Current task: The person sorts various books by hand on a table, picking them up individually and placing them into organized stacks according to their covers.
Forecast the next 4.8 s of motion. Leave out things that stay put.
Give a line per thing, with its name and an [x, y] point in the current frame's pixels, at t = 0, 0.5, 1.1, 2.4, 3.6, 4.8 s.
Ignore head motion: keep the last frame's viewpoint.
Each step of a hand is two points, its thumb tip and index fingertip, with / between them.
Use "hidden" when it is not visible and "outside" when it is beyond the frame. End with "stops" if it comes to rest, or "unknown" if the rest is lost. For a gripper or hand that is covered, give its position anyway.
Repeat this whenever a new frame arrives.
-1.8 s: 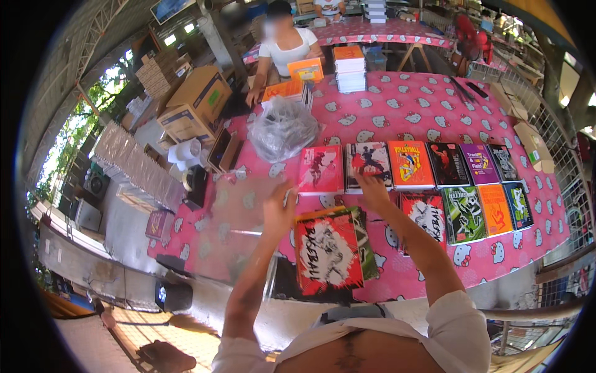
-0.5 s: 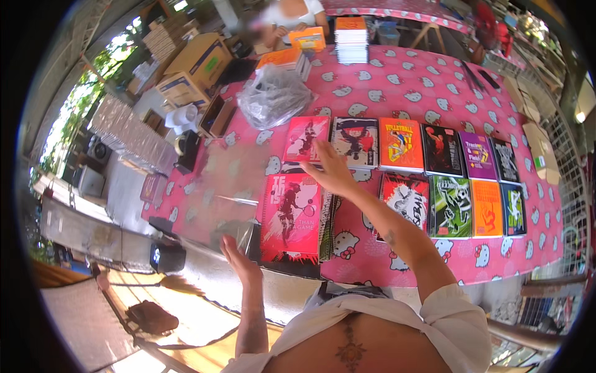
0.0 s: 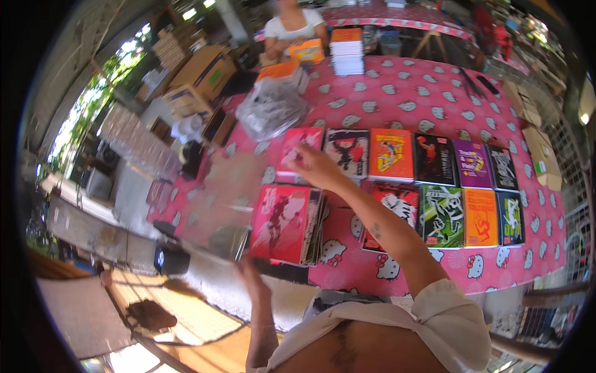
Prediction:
orange volleyball notebook: [391, 154] [392, 154] [266, 216] [288, 256] hidden hidden
black notebook with red player: [435, 159] [440, 155] [302, 238] hidden hidden hidden
purple track and field notebook: [473, 164] [473, 164] [473, 164] [328, 191] [263, 221] hidden
black notebook with white artwork: [503, 168] [503, 168] [503, 168] [489, 155] hidden hidden
orange gymnastics notebook: [481, 217] [481, 217] [481, 217] [481, 217] [481, 215] [263, 237]
navy and green badminton notebook: [510, 218] [510, 218] [510, 218] [510, 218] [509, 209] [311, 221]
red baseball notebook: [395, 211] [395, 211] [395, 211] [395, 211] [395, 211] [395, 225]
left hand: [250, 254]/[254, 247] [384, 160]/[370, 157] [256, 225]/[245, 206] [281, 194]/[265, 169] [467, 238]/[477, 227] [388, 252]/[394, 237]
right hand: [291, 163]/[297, 151] [423, 157]/[427, 147] [318, 229]/[303, 226] [476, 179]/[476, 164] [499, 221]/[511, 210] [439, 245]/[439, 223]

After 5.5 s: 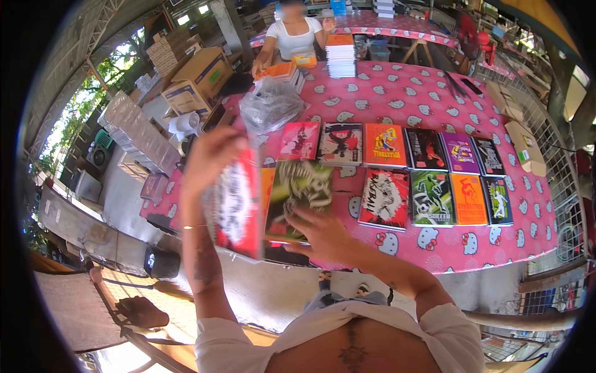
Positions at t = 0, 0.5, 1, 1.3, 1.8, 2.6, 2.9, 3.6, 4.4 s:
red baseball notebook: [236, 199] [291, 223] [291, 223] hidden hidden hidden hidden hidden hidden
green soccer notebook: [300, 200] [329, 216] hidden hidden hidden hidden hidden hidden hidden
pink tennis notebook: [299, 141] [306, 146] [225, 110] [282, 204] [267, 199] hidden hidden hidden hidden
gray martial arts notebook: [341, 143] [340, 142] [283, 188] [314, 183] hidden hidden hidden hidden hidden
orange volleyball notebook: [385, 145] [385, 145] [385, 145] [385, 145] [384, 142] [267, 207] [280, 204] [280, 202] [282, 194]
black notebook with red player: [426, 149] [426, 149] [426, 149] [425, 146] [432, 151] [311, 198] [315, 193] hidden hidden
left hand: [245, 142]/[245, 142] [288, 158]/[272, 154] [187, 83]/[192, 77] [300, 145]/[301, 132] [369, 146]/[360, 147] [287, 162]/[290, 147] [249, 172]/[263, 174] [308, 273]/[312, 261] [262, 186]/[273, 182]
right hand: [301, 234]/[297, 215] [357, 160]/[353, 152] [297, 236]/[289, 219] [415, 151]/[421, 144] [443, 154]/[454, 142] [307, 208]/[316, 179] [323, 172]/[336, 163] [262, 161]/[279, 156] [306, 197]/[321, 179]

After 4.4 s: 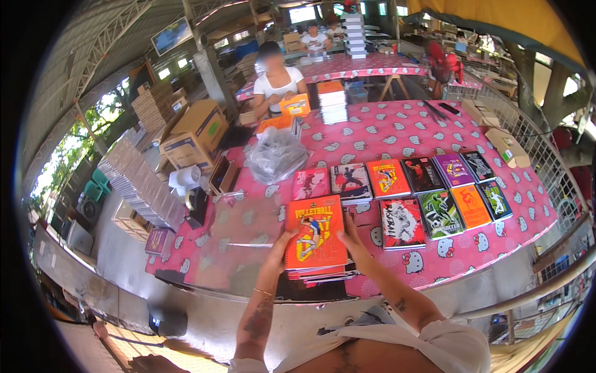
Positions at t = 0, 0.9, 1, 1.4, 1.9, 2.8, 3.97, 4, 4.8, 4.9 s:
orange volleyball notebook: [316, 232] [297, 235] [297, 235] [297, 235] [297, 235] hidden hidden hidden hidden hidden
purple track and field notebook: [453, 170] [435, 175] [428, 186] [432, 173] [311, 157] [301, 230] hidden hidden hidden hidden
black notebook with white artwork: [478, 166] [478, 166] [478, 166] [475, 159] [389, 171] [322, 229] hidden hidden hidden hidden
orange gymnastics notebook: [470, 205] [470, 205] [470, 205] [470, 205] [470, 205] [468, 206] [361, 225] [361, 225] [361, 225] hidden
navy and green badminton notebook: [495, 200] [495, 200] [495, 200] [495, 200] [495, 200] [490, 195] [348, 213] [348, 213] hidden hidden
red baseball notebook: [402, 223] [402, 223] [402, 223] [402, 223] [402, 223] [402, 223] [402, 223] [402, 223] [271, 175] [311, 215]
green soccer notebook: [440, 214] [440, 214] [440, 214] [440, 214] [440, 214] [440, 214] [443, 213] [441, 213] [336, 197] [340, 207]
left hand: [294, 228]/[299, 224] [439, 188]/[436, 170] [433, 185]/[432, 167] [427, 166]/[427, 159] [272, 174]/[245, 156] [472, 237]/[477, 222] [399, 260]/[392, 229] [411, 261]/[407, 231] [286, 243]/[289, 223] [298, 251]/[301, 235]
right hand: [340, 231]/[345, 214] [441, 189]/[439, 182] [449, 174]/[451, 167] [481, 163]/[487, 151] [405, 187]/[404, 157] [477, 205]/[481, 196] [420, 217]/[430, 205] [422, 219]/[433, 206] [360, 208]/[348, 199] [356, 207]/[344, 203]

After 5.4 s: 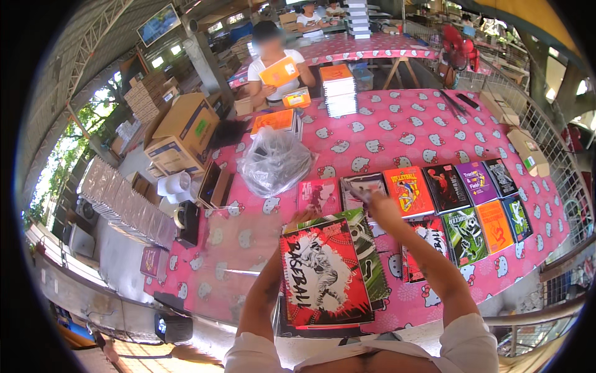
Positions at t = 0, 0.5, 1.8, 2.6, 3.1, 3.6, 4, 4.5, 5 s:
pink tennis notebook: [319, 198] [264, 184] [415, 298] hidden hidden hidden hidden hidden hidden
gray martial arts notebook: [363, 191] [331, 257] hidden hidden hidden hidden hidden hidden hidden
orange volleyball notebook: [409, 191] [409, 191] [466, 191] [324, 272] [308, 286] [325, 283] [321, 288] stops
black notebook with red player: [447, 187] [447, 187] [465, 145] [359, 244] hidden hidden hidden hidden hidden
purple track and field notebook: [478, 182] [478, 182] [478, 182] [478, 182] [478, 182] [478, 182] [478, 182] [469, 179] [421, 185]
black notebook with white artwork: [501, 177] [501, 177] [501, 177] [501, 177] [501, 177] [501, 177] [501, 177] [501, 177] [488, 164]
left hand: [307, 227]/[307, 219] [263, 256]/[268, 235] [387, 277]/[324, 257] [297, 246]/[291, 223] [372, 309]/[356, 295] [266, 259]/[290, 245] [257, 274]/[254, 262] [448, 217]/[432, 205] [416, 204]/[412, 196]
right hand: [370, 206]/[369, 194] [361, 221]/[345, 206] [485, 169]/[491, 154] [353, 220]/[358, 201] [287, 235]/[304, 219] [379, 284]/[365, 245] [380, 233]/[382, 205] [448, 190]/[448, 181] [482, 166]/[482, 165]

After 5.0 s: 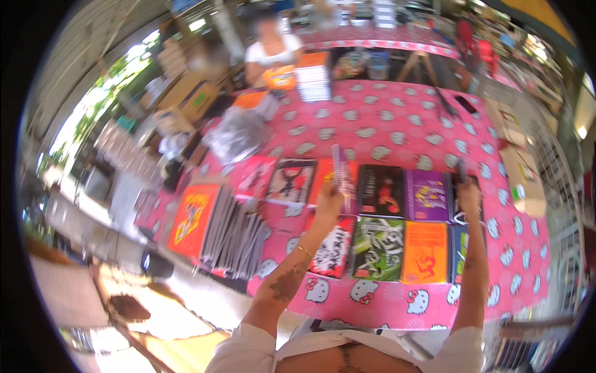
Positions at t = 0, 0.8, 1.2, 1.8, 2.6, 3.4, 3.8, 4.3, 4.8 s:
purple track and field notebook: [342, 177] [202, 207] [202, 207] [202, 207] hidden hidden hidden hidden hidden
black notebook with white artwork: [465, 186] [224, 212] [224, 212] hidden hidden hidden hidden hidden hidden
orange gymnastics notebook: [426, 252] [426, 252] [426, 252] [320, 280] [200, 214] [200, 214] hidden hidden hidden
navy and green badminton notebook: [460, 252] [460, 252] [475, 261] [459, 253] [229, 212] [229, 212] hidden hidden hidden
red baseball notebook: [330, 247] [330, 247] [330, 247] [330, 247] [330, 247] [138, 276] [198, 209] [269, 224] hidden
green soccer notebook: [378, 248] [378, 248] [378, 248] [378, 248] [394, 255] [345, 218] [214, 205] [218, 198] [218, 198]
pink tennis notebook: [254, 177] [254, 177] [254, 177] [254, 177] hidden hidden hidden [284, 164] [150, 121]
gray martial arts notebook: [292, 182] [292, 182] [292, 182] [292, 182] [292, 182] [292, 182] [292, 182] [304, 166] [185, 197]
left hand: [341, 195]/[339, 187] [180, 206]/[170, 190] [398, 303]/[414, 278] [242, 249]/[255, 237] [279, 280]/[282, 257] [111, 234]/[118, 221] [202, 179]/[207, 166] [245, 187]/[244, 183] [114, 117]/[116, 103]
right hand: [461, 187]/[464, 186] [288, 200]/[280, 187] [451, 249]/[470, 239] [474, 262]/[496, 240] [368, 253]/[386, 243] [382, 215]/[386, 184] [237, 201]/[242, 180] [325, 186]/[326, 180] [190, 239]/[190, 227]

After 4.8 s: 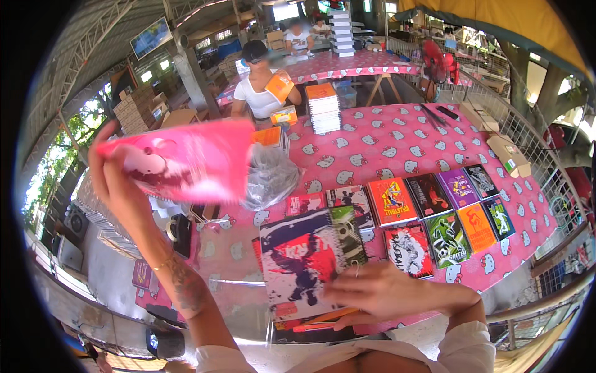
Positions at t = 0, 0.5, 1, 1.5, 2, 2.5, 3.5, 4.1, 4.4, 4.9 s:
pink tennis notebook: [182, 161] [304, 261] [304, 261] [304, 261] hidden hidden hidden hidden hidden hidden
orange volleyball notebook: [392, 200] [392, 200] [380, 202] [393, 318] [283, 263] [317, 277] stops
black notebook with red player: [428, 194] [422, 195] [428, 189] [366, 186] [331, 243] hidden hidden hidden hidden hidden
purple track and field notebook: [458, 187] [458, 187] [458, 187] [458, 187] [458, 187] [458, 187] [459, 187] [429, 219] [457, 200] [267, 288]
black notebook with white artwork: [482, 181] [482, 181] [482, 181] [482, 181] [482, 181] [482, 181] [482, 181] [473, 183] [488, 159] [420, 214]
left hand: [117, 149]/[117, 126] [374, 279]/[333, 236] [372, 207]/[363, 205] [301, 350]/[210, 280] [244, 232]/[235, 214] [300, 299]/[250, 262] [456, 268]/[460, 248] [424, 216]/[416, 192] [439, 208]/[440, 199] [199, 339]/[121, 254]
right hand: [338, 313]/[335, 297] [424, 200]/[434, 188] [441, 186]/[440, 171] [401, 181]/[393, 142] [349, 231]/[350, 206] [295, 205]/[302, 159] [445, 203]/[452, 189] [478, 187]/[485, 175] [492, 169]/[496, 153] [407, 208]/[401, 162]

